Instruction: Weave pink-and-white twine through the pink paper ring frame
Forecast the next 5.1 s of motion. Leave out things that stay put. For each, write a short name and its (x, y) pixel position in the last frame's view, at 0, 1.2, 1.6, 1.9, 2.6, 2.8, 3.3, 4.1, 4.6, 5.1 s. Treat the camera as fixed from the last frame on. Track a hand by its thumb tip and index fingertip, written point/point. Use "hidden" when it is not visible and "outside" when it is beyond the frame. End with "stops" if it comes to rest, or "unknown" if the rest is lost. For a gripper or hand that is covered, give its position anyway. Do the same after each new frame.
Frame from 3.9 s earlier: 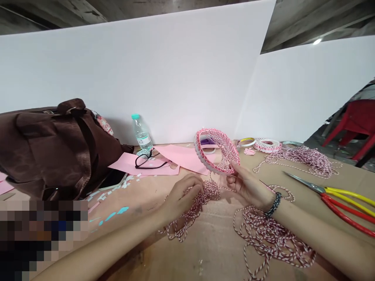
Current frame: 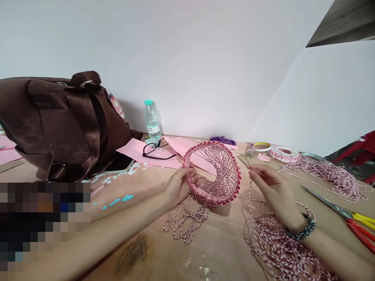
pink paper ring frame with woven twine: (213, 173) (208, 177) (214, 181) (214, 178) (216, 177) (221, 176) (201, 160) (214, 171) (220, 178) (223, 181)
pink-and-white working twine: (192, 215) (192, 215) (193, 216) (194, 214) (194, 213) (195, 212) (200, 207) (201, 217) (203, 221) (204, 222)
left hand: (195, 169)/(191, 169) (193, 171)/(191, 170) (198, 173)/(195, 173) (199, 172)/(194, 173) (195, 165)/(197, 171) (200, 167)/(201, 170) (187, 157)/(185, 160) (198, 167)/(194, 174) (203, 175)/(198, 180) (207, 177)/(200, 182)
right hand: (249, 173)/(248, 169) (246, 179)/(240, 179) (244, 181)/(242, 175) (250, 172)/(246, 167) (244, 183)/(237, 176) (250, 174)/(243, 170) outside (236, 210)/(231, 208) (227, 220)/(236, 231) (227, 223)/(236, 234)

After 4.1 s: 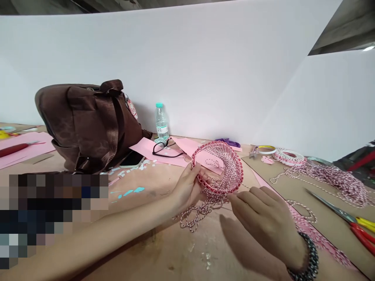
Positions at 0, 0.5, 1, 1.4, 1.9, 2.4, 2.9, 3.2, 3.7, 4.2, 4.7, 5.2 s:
pink paper ring frame with woven twine: (217, 167) (222, 173) (224, 176) (228, 178) (228, 179) (230, 187) (227, 184) (228, 185) (227, 185) (225, 172) (218, 168) (230, 177)
pink-and-white working twine: (204, 207) (205, 211) (206, 212) (210, 214) (213, 219) (221, 226) (220, 226) (221, 229) (220, 228) (212, 209) (204, 207) (213, 212)
left hand: (203, 163)/(199, 169) (207, 169)/(202, 174) (210, 171)/(204, 176) (211, 173)/(206, 180) (207, 171)/(205, 178) (209, 178)/(210, 184) (210, 176)/(208, 185) (211, 177)/(211, 186) (211, 178)/(211, 189) (199, 164)/(202, 171) (197, 164)/(199, 170) (202, 170)/(206, 181)
right hand: (235, 202)/(231, 200) (228, 211)/(235, 221) (227, 214)/(235, 223) (228, 211)/(232, 222) (229, 216)/(222, 214) (236, 213)/(226, 215) (233, 218)/(228, 219) (227, 217)/(229, 223) (227, 217)/(227, 222) (240, 207)/(246, 227) (216, 214)/(210, 199) (217, 214)/(220, 229)

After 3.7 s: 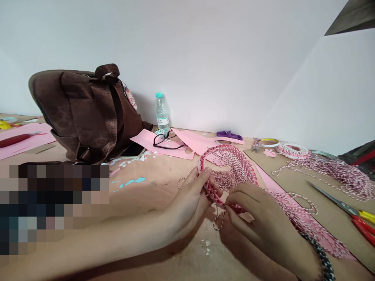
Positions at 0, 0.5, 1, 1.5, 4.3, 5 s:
pink paper ring frame with woven twine: (227, 176) (226, 162) (219, 159) (231, 168) (205, 155) (222, 154)
pink-and-white working twine: (219, 217) (212, 199) (204, 197) (212, 202) hidden (202, 188)
left hand: (211, 169)/(211, 179) (199, 155)/(202, 161) (197, 155)/(199, 161) (202, 161)/(206, 171) (188, 150)/(189, 153) (207, 165)/(209, 158)
right hand: (227, 207)/(227, 212) (240, 197)/(246, 216) (215, 204)/(210, 189) (216, 204)/(219, 218) unknown

